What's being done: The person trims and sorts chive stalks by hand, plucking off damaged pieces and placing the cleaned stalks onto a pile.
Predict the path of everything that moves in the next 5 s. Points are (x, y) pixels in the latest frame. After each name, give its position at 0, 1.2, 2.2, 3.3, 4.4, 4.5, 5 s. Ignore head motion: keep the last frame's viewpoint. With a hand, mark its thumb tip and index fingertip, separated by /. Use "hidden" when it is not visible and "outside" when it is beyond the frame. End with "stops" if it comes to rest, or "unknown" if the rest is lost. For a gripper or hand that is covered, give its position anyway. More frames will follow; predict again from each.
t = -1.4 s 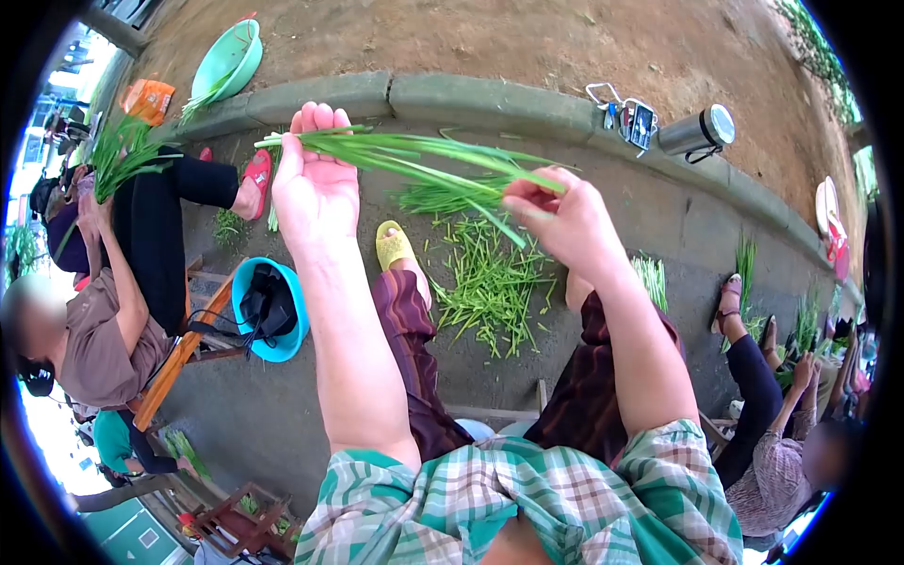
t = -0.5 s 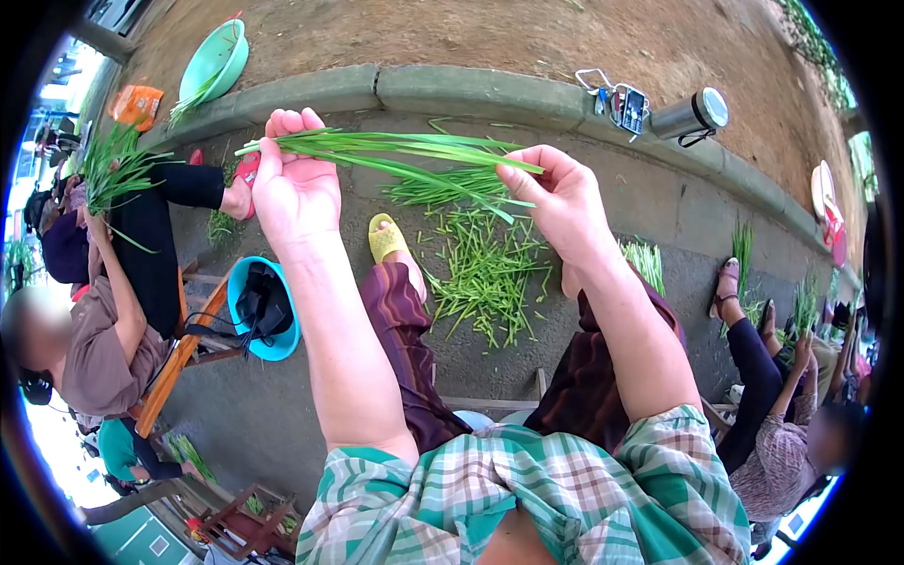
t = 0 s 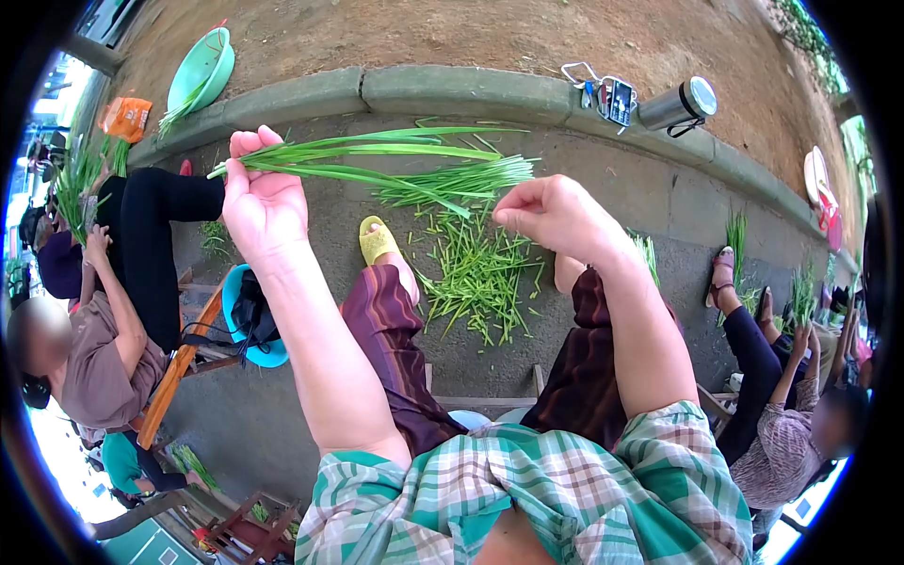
bunch of green chives: (346, 155) (348, 158) (315, 186) (529, 312) (507, 312) (508, 313) (453, 247)
leafy chive stalks: hidden hidden hidden hidden (460, 180) (463, 166) (446, 119)
left hand: (225, 163)/(238, 138) (228, 161)/(240, 139) (238, 149)/(254, 136) (576, 315)/(566, 311) (572, 300)/(563, 292) (573, 295)/(561, 291) (514, 217)/(516, 203)
right hand: (505, 219)/(507, 211) (558, 128)/(541, 130) (494, 245)/(505, 240) (521, 187)/(525, 181) (509, 175)/(513, 168) (505, 172)/(509, 170) (499, 139)/(492, 157)

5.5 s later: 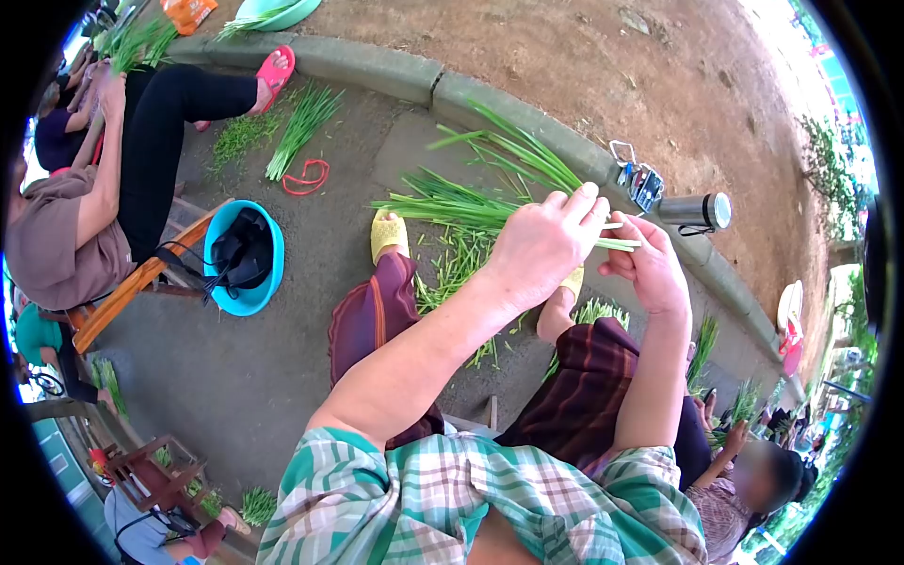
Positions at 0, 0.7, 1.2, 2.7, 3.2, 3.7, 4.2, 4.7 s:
bunch of green chives: (516, 223) (512, 210) (459, 184) (418, 168) (417, 164) (437, 165) (442, 166) (446, 165)
leafy chive stalks: (544, 162) (565, 208) (503, 141) (470, 124) (453, 114) (478, 122) (493, 129) (498, 130)
left hand: (579, 235)/(596, 200) (565, 151)/(561, 151) (420, 73)/(425, 68) (348, 69)/(358, 64) (337, 69)/(349, 66) (362, 66)/(373, 65) (388, 68)/(397, 65) (392, 66)/(401, 64)
right hand: (620, 213)/(597, 229) (659, 198)/(619, 195) (646, 205)/(613, 204) (594, 215)/(589, 218) (582, 221)/(566, 236) (553, 220)/(555, 201) (549, 214)/(548, 209) (546, 216)/(542, 209)

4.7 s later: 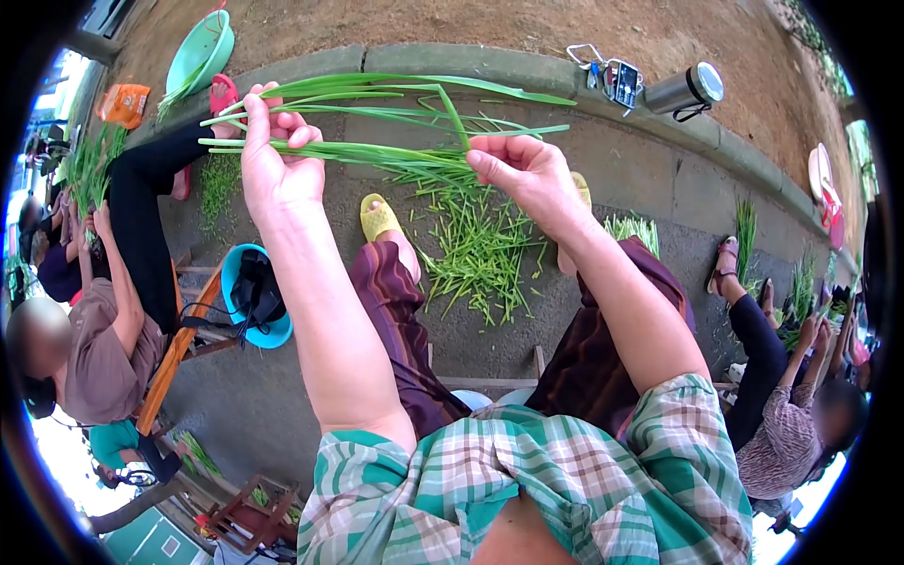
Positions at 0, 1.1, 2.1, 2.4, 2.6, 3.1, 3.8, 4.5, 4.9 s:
bunch of green chives: (346, 151) (326, 155) (337, 159) (348, 163) (378, 157) (529, 298) (508, 266) (425, 177) (414, 195)
leafy chive stalks: (374, 93) (324, 83) (357, 148) hidden hidden hidden hidden hidden hidden
single chive stalk: hidden hidden hidden hidden hidden hidden (475, 127) (453, 150) (476, 156)
left hand: (245, 96)/(259, 86) (223, 112)/(230, 98) (248, 116)/(267, 96) (267, 79)/(295, 81) (349, 75)/(374, 84) (571, 305)/(591, 278) (552, 258)/(558, 243) (477, 153)/(486, 127) (439, 101)/(433, 101)
right hand: (472, 156)/(474, 148) (478, 214)/(475, 208) (486, 240)/(504, 232) (522, 250)/(530, 248) (542, 224)/(549, 226) (522, 175)/(526, 171) (496, 163)/(495, 170) (564, 92)/(517, 138) (541, 115)/(518, 131)

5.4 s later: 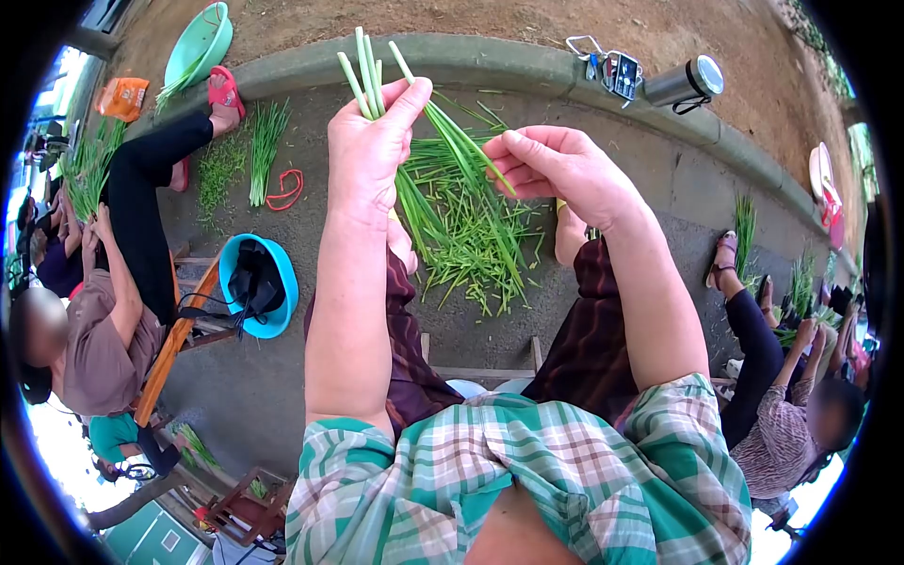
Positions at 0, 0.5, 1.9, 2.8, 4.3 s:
bunch of green chives: (403, 177) (395, 181) (343, 152) stops
single chive stalk: (463, 153) (453, 153) (370, 67) (372, 74) (389, 77)
left hand: (429, 86)/(417, 86) (423, 87)/(411, 87) (257, 91)/(265, 85) (261, 87)/(274, 81) (264, 85)/(276, 77)
right hand: (511, 133)/(491, 153) (485, 160)/(488, 166) (475, 201)/(472, 189) (524, 114)/(525, 104) (558, 99)/(561, 94)

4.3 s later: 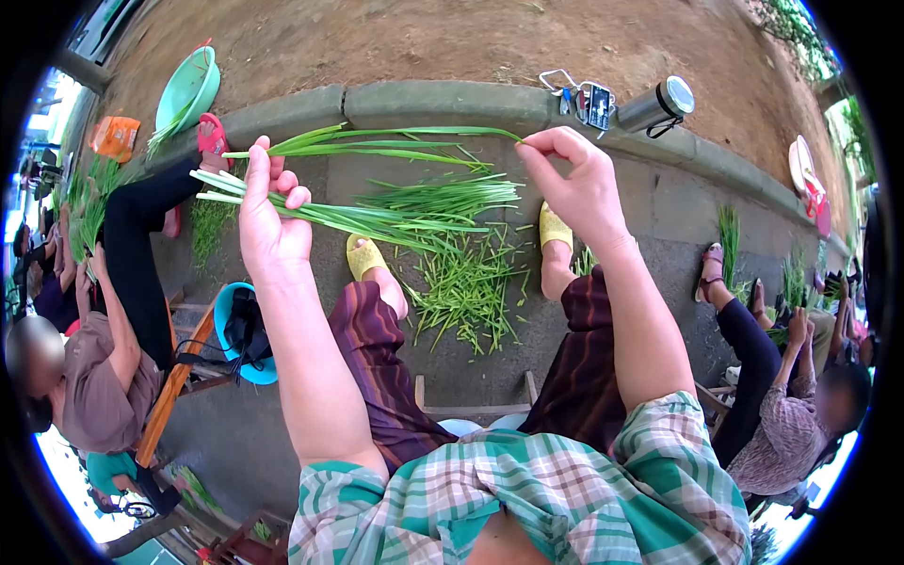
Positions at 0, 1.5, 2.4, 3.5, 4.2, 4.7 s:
bunch of green chives: (332, 216) (379, 233) (374, 203) (371, 227) (361, 236) (371, 230)
single chive stalk: (367, 141) (380, 212) (382, 197) hidden hidden hidden
single chive stalk: hidden hidden hidden (378, 188) (412, 201) (419, 193)
left hand: (252, 150)/(263, 140) (361, 161)/(387, 162) (386, 189)/(418, 209) (415, 184)/(410, 172) (379, 154)/(382, 145) (396, 151)/(397, 141)
right hand: (527, 150)/(529, 144) (510, 238)/(511, 239) (506, 178)/(504, 175) (519, 157)/(511, 184) (470, 197)/(455, 208) (458, 214)/(458, 219)

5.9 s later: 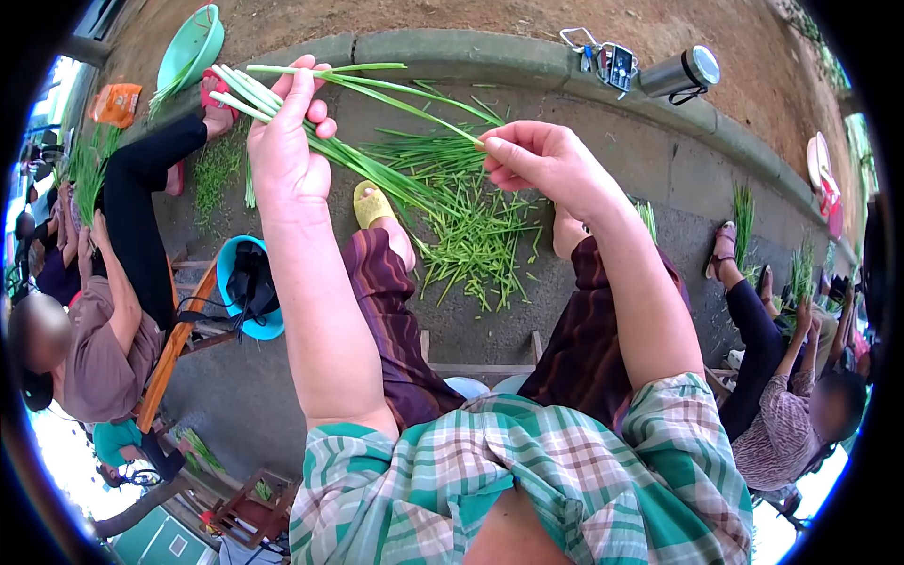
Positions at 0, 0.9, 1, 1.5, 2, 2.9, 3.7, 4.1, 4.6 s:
bunch of green chives: (346, 155) (333, 150) (328, 151) (301, 148) (511, 299) (475, 273) (471, 283) (473, 283) (492, 277)
single chive stalk: (374, 88) (358, 74) (351, 82) (318, 112) hidden hidden hidden hidden hidden
left hand: (304, 69)/(307, 60) (235, 93)/(243, 79) (230, 96)/(243, 79) (270, 75)/(290, 65) (580, 305)/(580, 285) (554, 279)/(556, 257) (541, 279)/(546, 258) stops
right hand: (493, 141)/(488, 148) (476, 221)/(472, 210) (475, 231)/(472, 221) (515, 248)/(517, 245) (521, 166)/(524, 166) (494, 117)/(501, 112) (498, 170)/(500, 168) (514, 165)/(516, 160) (479, 189)/(477, 192)

